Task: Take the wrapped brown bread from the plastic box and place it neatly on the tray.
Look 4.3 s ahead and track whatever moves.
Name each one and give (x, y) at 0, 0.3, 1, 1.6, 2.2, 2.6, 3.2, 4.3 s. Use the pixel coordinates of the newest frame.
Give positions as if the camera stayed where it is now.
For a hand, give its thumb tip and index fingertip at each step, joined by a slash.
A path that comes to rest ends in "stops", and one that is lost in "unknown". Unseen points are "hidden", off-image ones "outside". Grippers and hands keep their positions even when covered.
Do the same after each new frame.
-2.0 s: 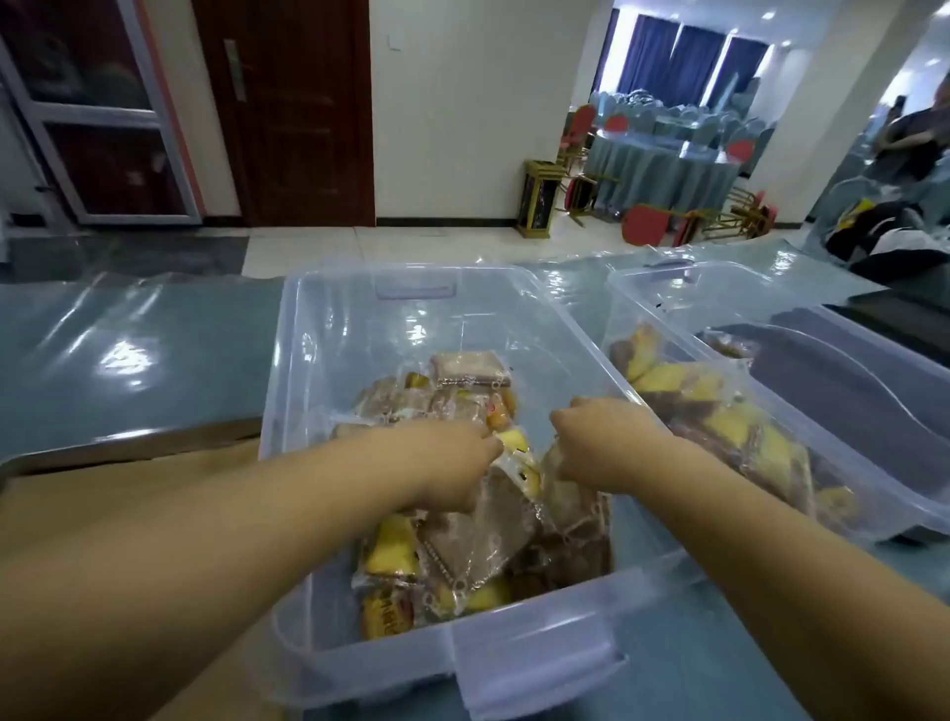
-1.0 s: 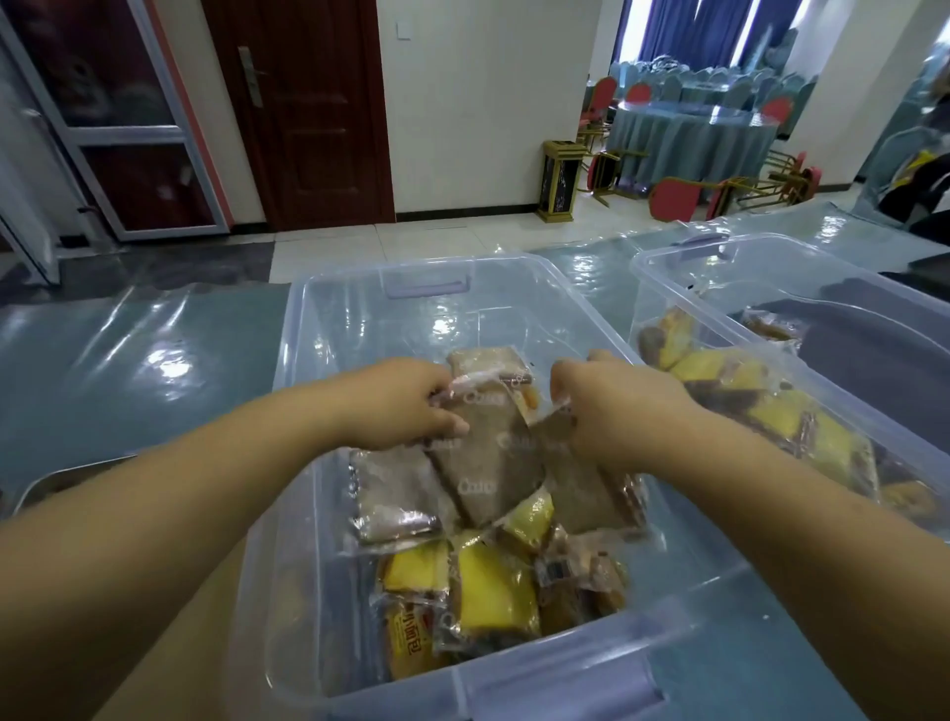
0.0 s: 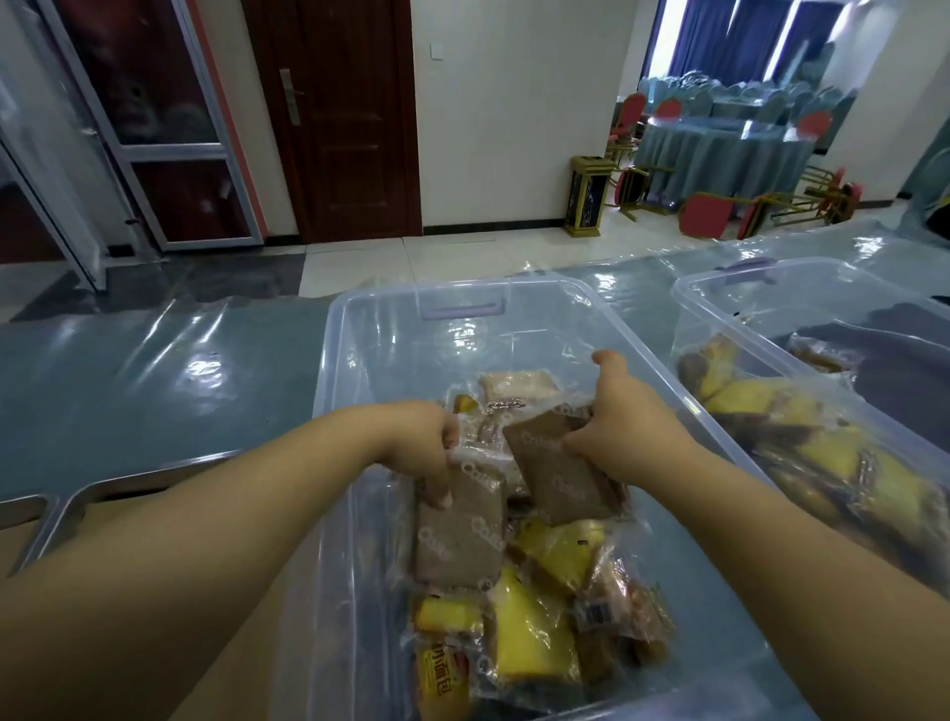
wrapped brown bread slices: (460, 528) (467, 439) outside (99, 616) (238, 525) (246, 513) (224, 499) (242, 489)
wrapped brown bread slices: (564, 468) (566, 402) outside (178, 562) (262, 498) (280, 490) (223, 480) (280, 462)
left hand: (450, 501)/(447, 457) (445, 419)/(433, 369) outside (104, 554)/(84, 547) (244, 478)/(230, 478) (247, 577)/(234, 499) (200, 562)/(202, 516) (458, 459)/(448, 434)
right hand: (573, 435)/(586, 355) (575, 383)/(588, 340) outside (220, 517)/(213, 505) (280, 503)/(287, 484) (303, 511)/(313, 482) (250, 500)/(261, 477) (543, 450)/(539, 410)

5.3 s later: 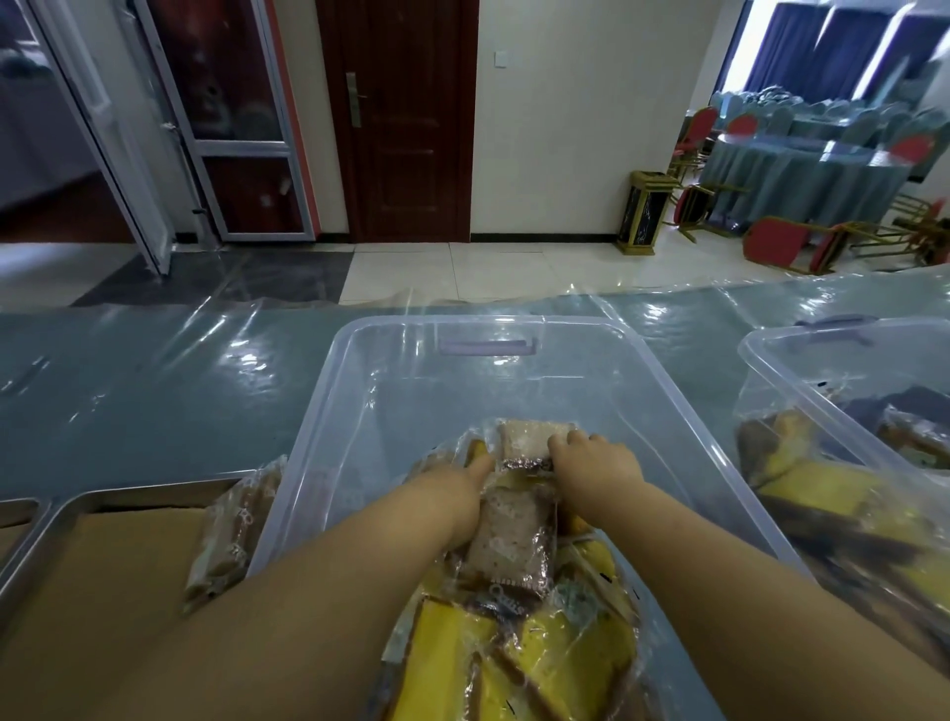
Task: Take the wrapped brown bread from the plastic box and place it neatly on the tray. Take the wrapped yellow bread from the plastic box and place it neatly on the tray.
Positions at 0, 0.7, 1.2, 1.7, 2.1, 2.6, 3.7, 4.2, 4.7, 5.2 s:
wrapped brown bread slices: (442, 464) (448, 467) (449, 465) (396, 429) outside outside (96, 543) (78, 542) (102, 568) (102, 568)
wrapped brown bread slices: (531, 443) (539, 437) (496, 504) (499, 468) (379, 375) outside (169, 542) (128, 540) (151, 554) (151, 554)
left hand: (449, 519)/(489, 450) (454, 498)/(453, 470) (430, 470)/(464, 407) (382, 442)/(359, 383) outside outside (110, 604)/(122, 528) (90, 611)/(104, 538) outside outside/(373, 673)
right hand: (576, 473)/(562, 448) (578, 421)/(579, 437) (521, 520)/(526, 515) (518, 472)/(527, 473) (392, 383)/(428, 324) outside/(23, 564) (170, 595)/(180, 517) (159, 569)/(152, 522) outside (518, 679)/(514, 577)

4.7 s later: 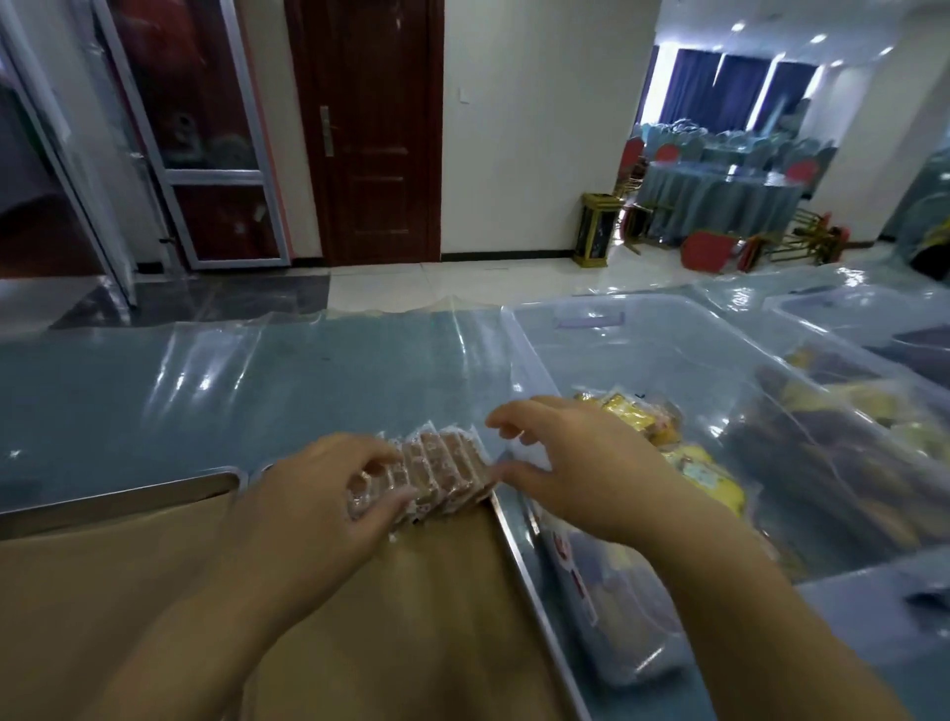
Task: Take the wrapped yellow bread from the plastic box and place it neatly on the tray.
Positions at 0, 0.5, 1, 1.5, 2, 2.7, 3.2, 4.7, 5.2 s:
wrapped yellow bread slices: (681, 550) (681, 550) (687, 576) (665, 591) (600, 573) (611, 575) (626, 458) (18, 658) (116, 489)
wrapped yellow bread slices: (705, 479) (705, 479) (705, 507) (699, 514) (708, 474) (693, 497) (705, 413) (164, 560) (150, 469)
left hand: (421, 495)/(407, 469) (743, 457)/(700, 436) (699, 520)/(652, 499) (682, 546)/(651, 487) (615, 532)/(600, 491) (638, 545)/(599, 508) (667, 454)/(641, 417) outside (72, 491)/(66, 499)
right hand: (481, 459)/(471, 407) (735, 464)/(707, 423) (706, 493)/(714, 481) (700, 508)/(707, 485) (704, 437)/(669, 419) (681, 476)/(663, 447) (714, 391)/(690, 353) (130, 567)/(166, 506) (107, 487)/(121, 471)

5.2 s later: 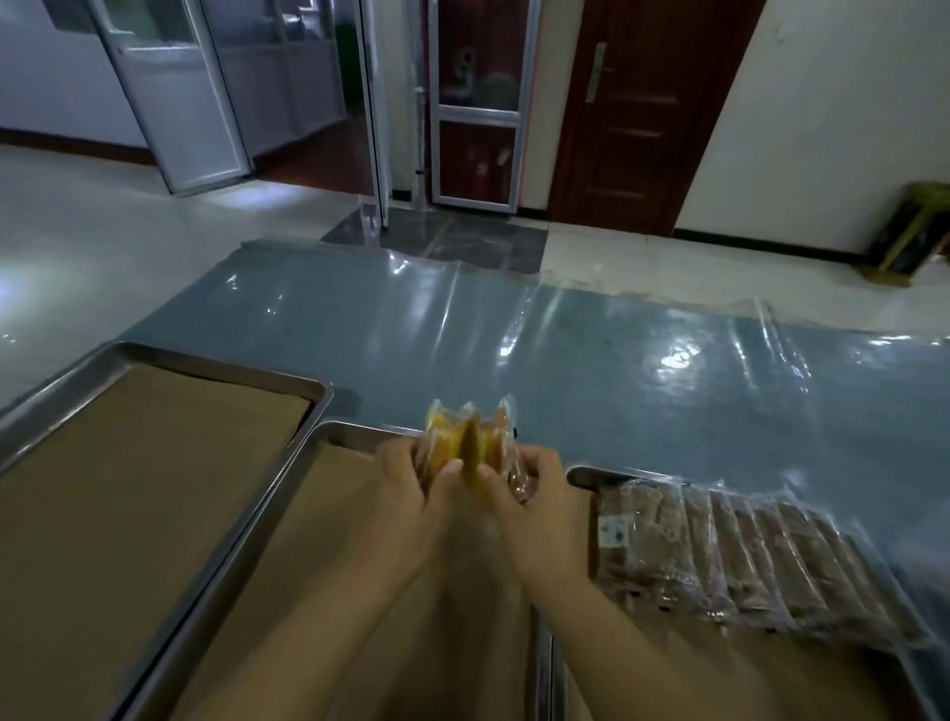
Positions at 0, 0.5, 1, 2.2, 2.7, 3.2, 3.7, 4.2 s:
wrapped yellow bread slices: (448, 446) (468, 501) (478, 490) (467, 500) stops
wrapped yellow bread slices: (494, 446) (521, 523) (536, 503) stops
left hand: (459, 465)/(433, 458) (486, 587)/(468, 510) (492, 542)/(480, 499) unknown
right hand: (481, 467)/(498, 456) (488, 584)/(531, 524) (512, 560)/(551, 537) unknown

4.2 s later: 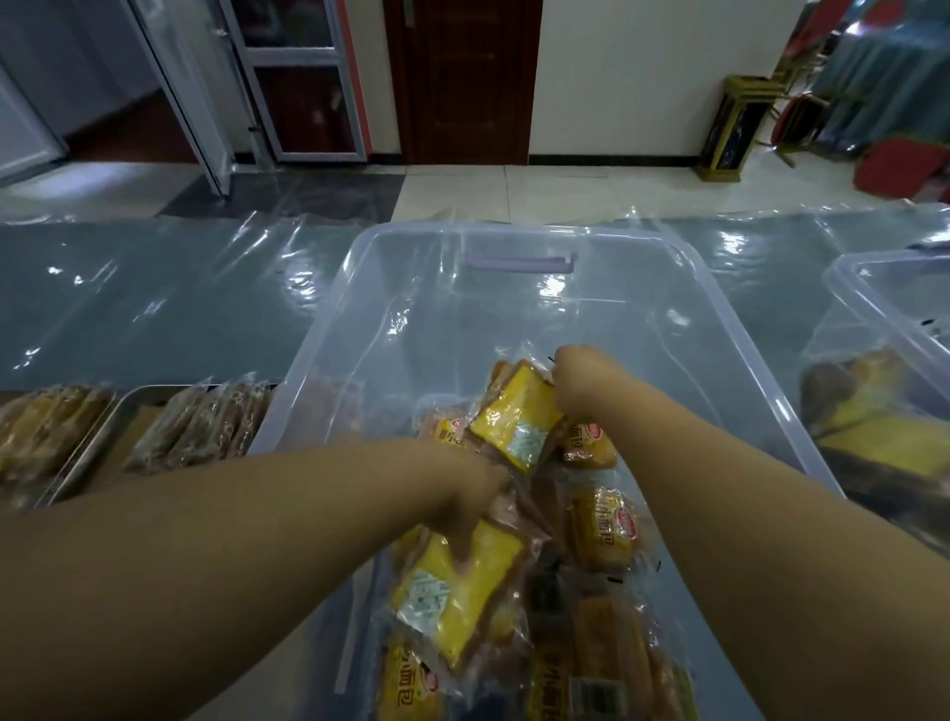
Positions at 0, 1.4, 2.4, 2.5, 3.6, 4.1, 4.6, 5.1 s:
wrapped yellow bread slices: (457, 587) (176, 563) outside outside outside outside outside outside
wrapped yellow bread slices: (520, 416) (508, 327) outside outside outside outside outside outside
left hand: (462, 560)/(500, 478) (272, 489)/(207, 405) outside outside outside outside outside outside
right hand: (567, 385)/(561, 378) (540, 300)/(579, 245) outside outside outside outside outside outside

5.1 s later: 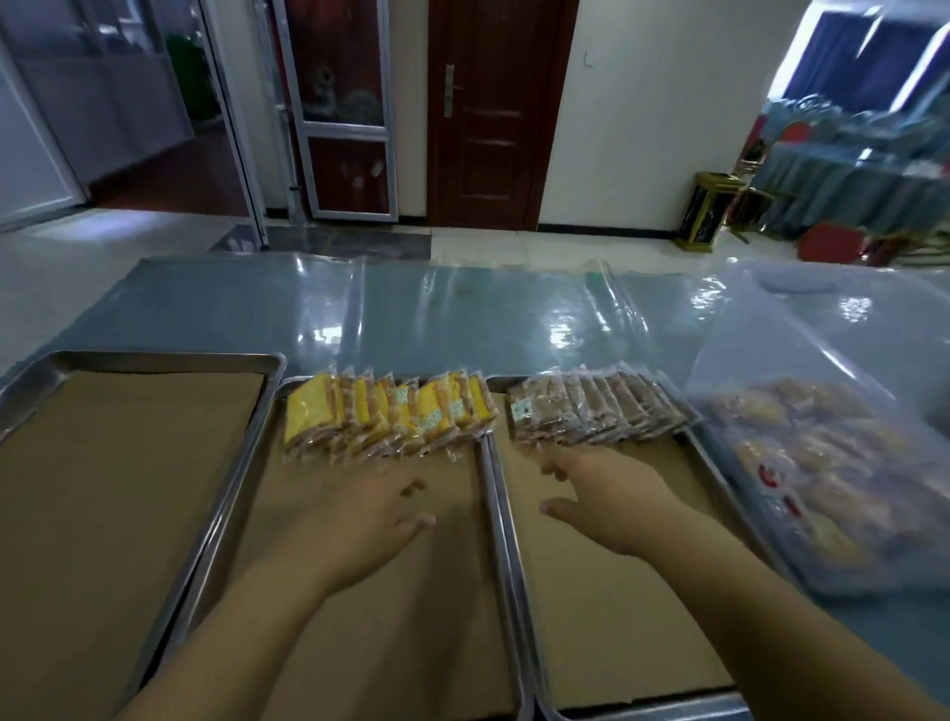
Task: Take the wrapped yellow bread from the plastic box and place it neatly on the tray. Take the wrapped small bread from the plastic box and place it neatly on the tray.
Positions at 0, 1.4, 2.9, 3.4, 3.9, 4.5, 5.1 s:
wrapped small bread buns: (888, 483) (888, 483) (839, 456) (843, 454) (935, 363) outside (547, 663)
wrapped small bread buns: (917, 441) (917, 441) (892, 448) (904, 447) outside outside (663, 562)
left hand: (438, 506)/(433, 470) outside (816, 454)/(837, 428) (822, 459)/(829, 429) (912, 387)/(898, 354) outside (592, 708)/(526, 666)
right hand: (533, 498)/(536, 461) outside (923, 439)/(879, 417) (927, 457)/(901, 436) outside outside (671, 623)/(676, 528)

